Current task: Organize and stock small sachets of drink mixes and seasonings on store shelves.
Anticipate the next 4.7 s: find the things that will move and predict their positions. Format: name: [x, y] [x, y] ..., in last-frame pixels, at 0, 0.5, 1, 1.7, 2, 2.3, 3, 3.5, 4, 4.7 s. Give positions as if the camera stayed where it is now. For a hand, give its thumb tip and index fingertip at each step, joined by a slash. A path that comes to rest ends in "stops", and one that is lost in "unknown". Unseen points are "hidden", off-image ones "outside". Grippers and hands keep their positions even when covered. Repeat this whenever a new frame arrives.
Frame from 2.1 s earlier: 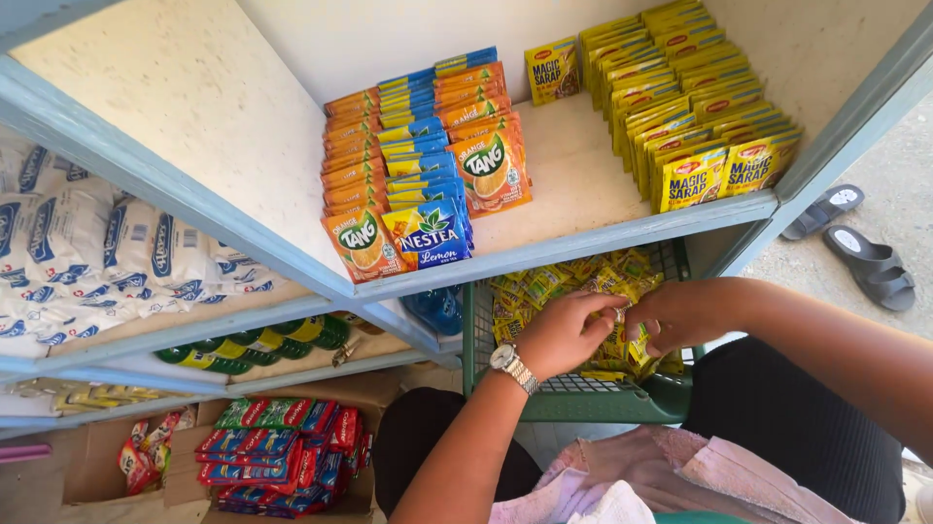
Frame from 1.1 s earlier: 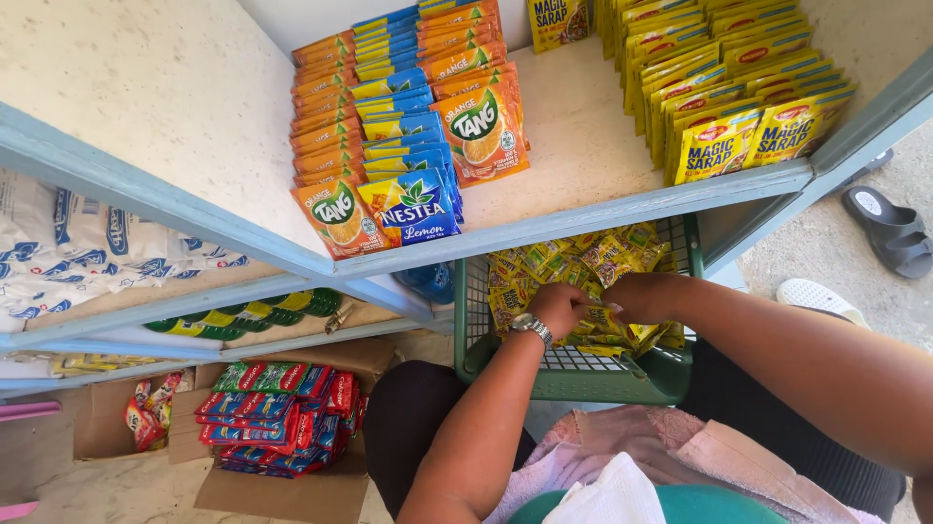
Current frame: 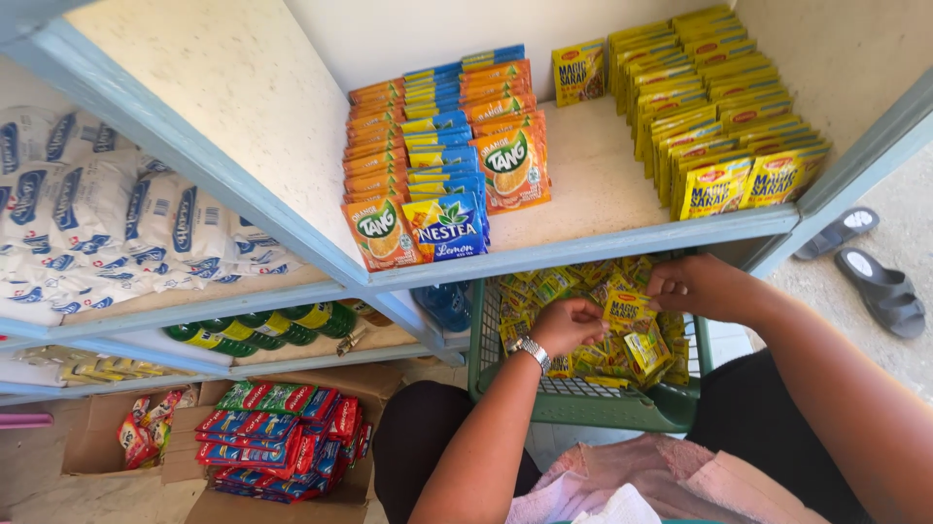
yellow Magic Sarap sachet: [628, 307] [677, 315] [639, 273] [609, 182] [605, 167] [594, 146] [575, 99] [568, 88] [569, 83] [572, 82]
left hand: [605, 325]/[601, 320] [642, 340]/[638, 321] [598, 282]/[594, 278] [613, 258]/[588, 230] [622, 221]/[596, 200] [621, 194]/[589, 182] [615, 140]/[564, 119] [607, 133]/[560, 107] [610, 132]/[558, 101] [616, 132]/[567, 105]
right hand: [653, 308]/[655, 303] [718, 312]/[716, 308] [699, 291]/[695, 274] [636, 164]/[636, 159] [634, 149]/[635, 145] [623, 127]/[620, 122] [600, 78]/[596, 76] [593, 52]/[592, 56] [600, 31]/[595, 39] [606, 32]/[603, 39]

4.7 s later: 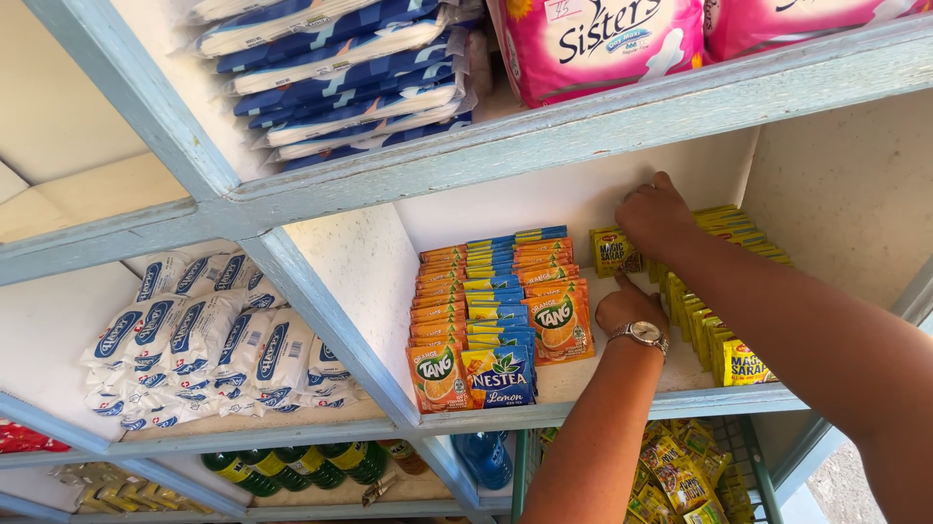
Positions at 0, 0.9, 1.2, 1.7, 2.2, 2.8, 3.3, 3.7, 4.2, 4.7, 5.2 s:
yellow Magic Sarap sachet: hidden hidden hidden hidden hidden hidden hidden [639, 468] [634, 441] [649, 433] [647, 435]
left hand: [656, 297]/[611, 270] [657, 322]/[637, 298] [686, 387]/[695, 359] [658, 499]/[665, 489] [628, 503]/[632, 500] [646, 464]/[636, 450] [602, 489]/[584, 438] [635, 458]/[628, 441] [611, 429]/[607, 425] [621, 432]/[629, 434] [628, 442]/[626, 436]
right hand: [645, 222]/[642, 226] [688, 462]/[686, 446] outside/[695, 499] [699, 511]/[677, 485] outside/[660, 513] [661, 464]/[650, 446] [691, 523]/[662, 484] [656, 490]/[647, 459] [650, 440]/[642, 423] [665, 422]/[667, 408] [671, 436]/[667, 421]

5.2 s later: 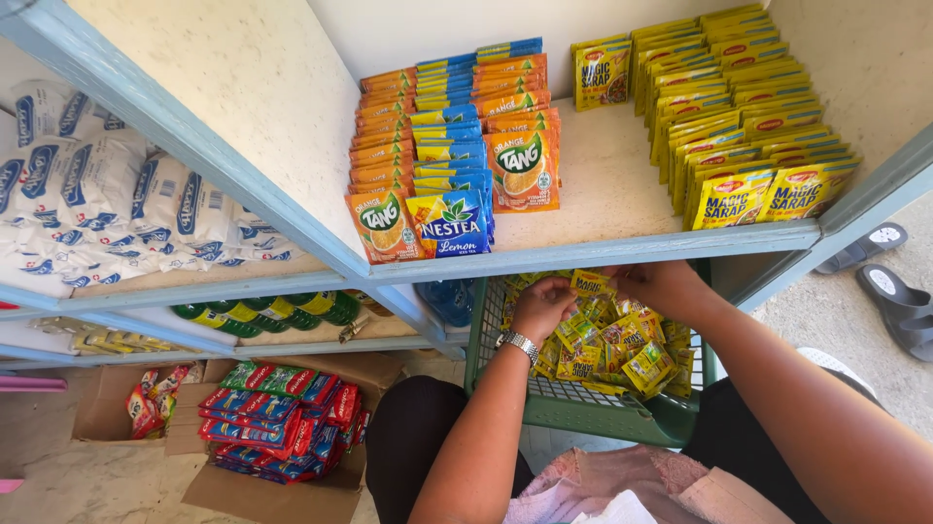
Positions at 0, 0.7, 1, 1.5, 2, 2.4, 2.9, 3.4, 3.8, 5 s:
yellow Magic Sarap sachet: [592, 285] [608, 315] [625, 294] [619, 223] [616, 176] [610, 154] [592, 115] [583, 92] [587, 91] [600, 85]
left hand: [574, 293]/[574, 287] [578, 337]/[578, 329] [589, 319]/[589, 307] [582, 243]/[576, 233] [589, 213]/[587, 195] [608, 200]/[582, 169] [615, 165]/[560, 121] [604, 150]/[556, 108] [600, 153]/[562, 108] [605, 164]/[561, 94]
right hand: [614, 285]/[612, 271] [636, 313]/[625, 302] [661, 283]/[656, 268] [656, 204]/[651, 195] [641, 153]/[635, 151] [626, 130]/[625, 128] [606, 91]/[607, 97] [611, 81]/[603, 84] [610, 68]/[601, 70] [637, 110]/[636, 87]

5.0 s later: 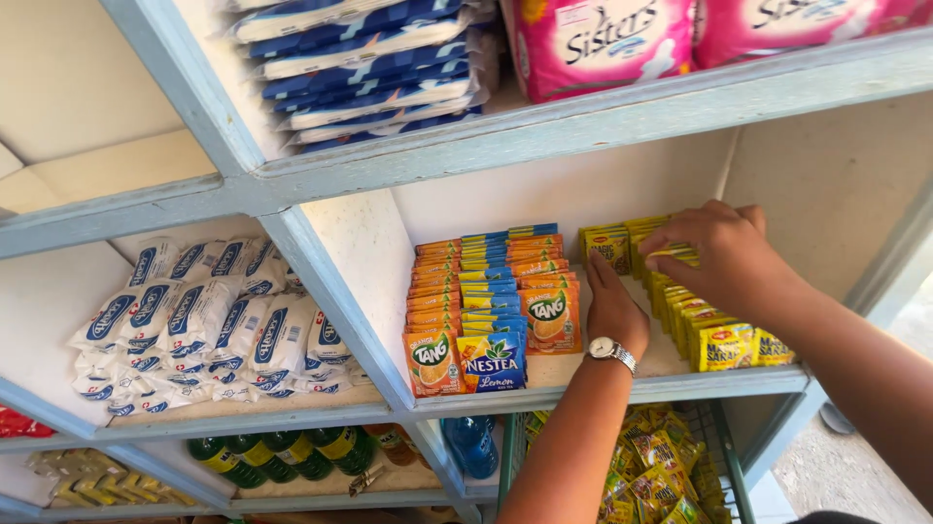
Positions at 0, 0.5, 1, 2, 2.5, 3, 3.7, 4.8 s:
yellow Magic Sarap sachet: hidden hidden hidden hidden hidden hidden [622, 421] [630, 465]
left hand: [628, 304]/[589, 251] [655, 349]/[665, 311] [622, 456]/[640, 441] [621, 457]/[610, 450] [610, 429]/[597, 414] [587, 455]/[581, 418] [612, 434]/[610, 431] [621, 476]/[617, 472]
right hand: [654, 266]/[651, 251] [690, 422]/[677, 408] [671, 487]/[659, 461] [628, 455]/[624, 442] [625, 429]/[620, 422] [624, 468]/[614, 453] [645, 408]/[643, 407] [646, 490]/[632, 466]

